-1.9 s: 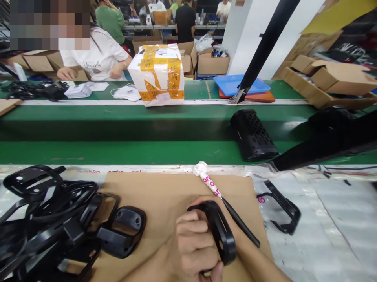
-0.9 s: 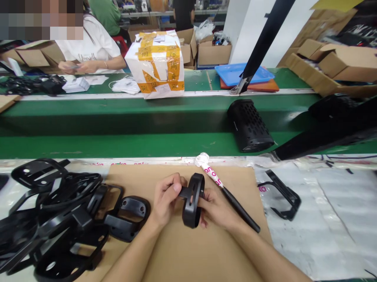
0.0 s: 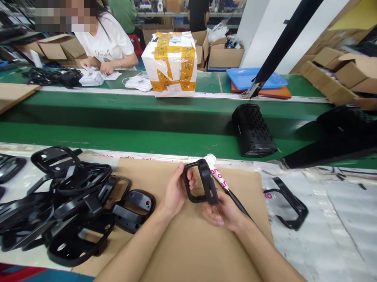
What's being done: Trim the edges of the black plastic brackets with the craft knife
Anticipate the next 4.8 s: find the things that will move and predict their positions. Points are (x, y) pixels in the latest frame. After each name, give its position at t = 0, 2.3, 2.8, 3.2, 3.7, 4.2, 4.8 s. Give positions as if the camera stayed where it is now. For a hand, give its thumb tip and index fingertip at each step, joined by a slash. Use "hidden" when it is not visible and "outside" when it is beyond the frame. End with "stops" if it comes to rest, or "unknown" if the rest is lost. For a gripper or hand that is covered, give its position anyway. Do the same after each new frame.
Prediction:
black plastic bracket with handle: (203, 181) outside (29, 172) stops
black plastic bracket with handle: (54, 159) (54, 159) (54, 159) (60, 141) (199, 215) (203, 192) (192, 188)
black U-shaped handle insert: (292, 200) (292, 200) (292, 200) (292, 200) (292, 200) (292, 200) (310, 192)
left hand: (183, 161)/(188, 179) outside (32, 155)/(40, 140) (60, 135)/(58, 134) (193, 213)/(196, 207) (208, 183)/(208, 179) (188, 190)/(198, 176)

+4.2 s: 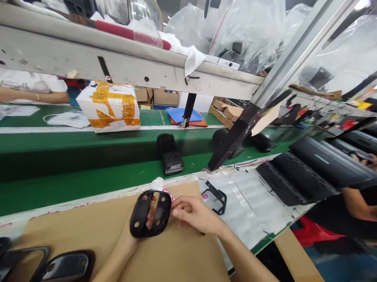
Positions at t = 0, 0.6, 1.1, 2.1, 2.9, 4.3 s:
black plastic bracket with handle: (151, 213) (140, 213) (132, 206) (137, 206) (151, 214) (158, 215)
black U-shaped handle insert: (217, 195) (216, 183) (132, 209) (133, 208) (140, 201) (139, 214)
left hand: (152, 202)/(155, 200) (132, 215)/(145, 200) (128, 202)/(132, 200) (122, 196)/(132, 196) (142, 202)/(143, 202) (142, 197)/(148, 214)
right hand: (172, 211)/(171, 211) (211, 172)/(214, 178) (146, 217)/(141, 218) (146, 223)/(133, 223) (151, 219)/(159, 185) (155, 215)/(153, 196)

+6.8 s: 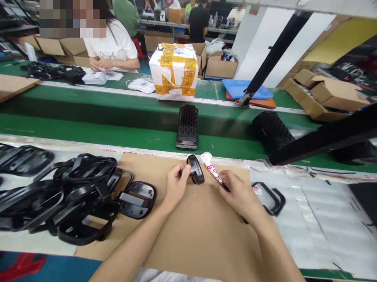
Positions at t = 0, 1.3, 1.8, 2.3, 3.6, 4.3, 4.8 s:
black plastic bracket with handle: (195, 169) (191, 178) (191, 177) (203, 181) (200, 180) (201, 180) (195, 180)
black U-shaped handle insert: hidden hidden (184, 181) (193, 187) hidden hidden (184, 174)
hammer with tape-wrapped head: (223, 184) (211, 219) (230, 210) (218, 202) (221, 220) (224, 221) (233, 212)
left hand: (190, 165)/(183, 178) (190, 166)/(182, 179) (186, 162)/(182, 176) (190, 166)/(193, 163) (195, 171)/(193, 184) (195, 170)/(195, 184) (185, 164)/(177, 181)
right hand: (217, 181)/(218, 175) (207, 205)/(204, 207) (219, 204)/(224, 210) (206, 195)/(211, 201) (215, 210)/(219, 222) (218, 209)/(216, 211) (231, 206)/(228, 202)

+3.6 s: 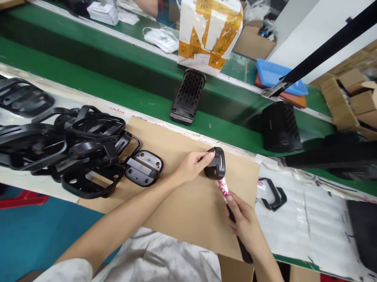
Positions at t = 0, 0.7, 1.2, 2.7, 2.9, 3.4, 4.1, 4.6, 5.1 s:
black plastic bracket with handle: (215, 163) (216, 163) (210, 162) (215, 165) (216, 167) (218, 167) (232, 160) (234, 160) (210, 165)
black U-shaped handle insert: hidden hidden (200, 153) (204, 151) (206, 151) (207, 153) (228, 141) (233, 140) (213, 147)
hammer with tape-wrapped head: (230, 205) (233, 207) (242, 201) (266, 198) stops
left hand: (213, 153)/(205, 166) (213, 152)/(207, 166) (205, 143)/(190, 159) (207, 156)/(208, 146) (205, 160)/(209, 148) (207, 160)/(209, 147) (217, 155)/(206, 158) (215, 151)/(212, 156) (201, 135)/(195, 154)
right hand: (224, 195)/(221, 205) (226, 194)/(218, 195) (238, 194)/(232, 189) (220, 156)/(218, 146) (222, 156)/(218, 149) (222, 155)/(219, 150) (218, 158)/(209, 161) (215, 163)/(206, 167) (231, 155)/(227, 147)

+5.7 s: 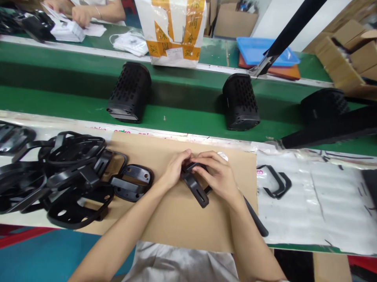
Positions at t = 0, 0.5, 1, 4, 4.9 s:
black plastic bracket with handle: (196, 186) (189, 181) (187, 182) (216, 156) (201, 159)
black U-shaped handle insert: (206, 183) (202, 184) (198, 187) (214, 173) (190, 159)
left hand: (191, 149)/(192, 164) (191, 150)/(187, 159) (183, 154)/(186, 162) (211, 186)/(198, 162) (199, 157)/(193, 164)
right hand: (194, 167)/(191, 160) (194, 165)/(191, 160) (194, 167)/(186, 160) (211, 151)/(205, 149) (230, 191)/(231, 189)

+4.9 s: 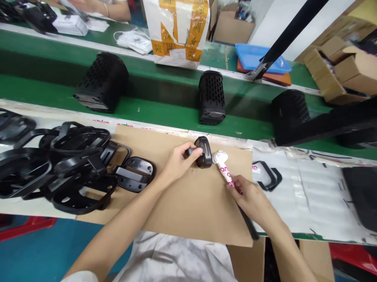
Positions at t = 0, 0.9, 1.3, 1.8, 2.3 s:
black plastic bracket with handle: (203, 152) (202, 157) stops
hammer with tape-wrapped head: (236, 193) (221, 200) (228, 200) (228, 200) (229, 197)
left hand: (201, 149)/(195, 156) (205, 153)/(193, 163) stops
right hand: (228, 184)/(228, 182) (214, 189)/(214, 176) (218, 189)/(221, 176) (219, 191)/(221, 178) (226, 193)/(229, 186)

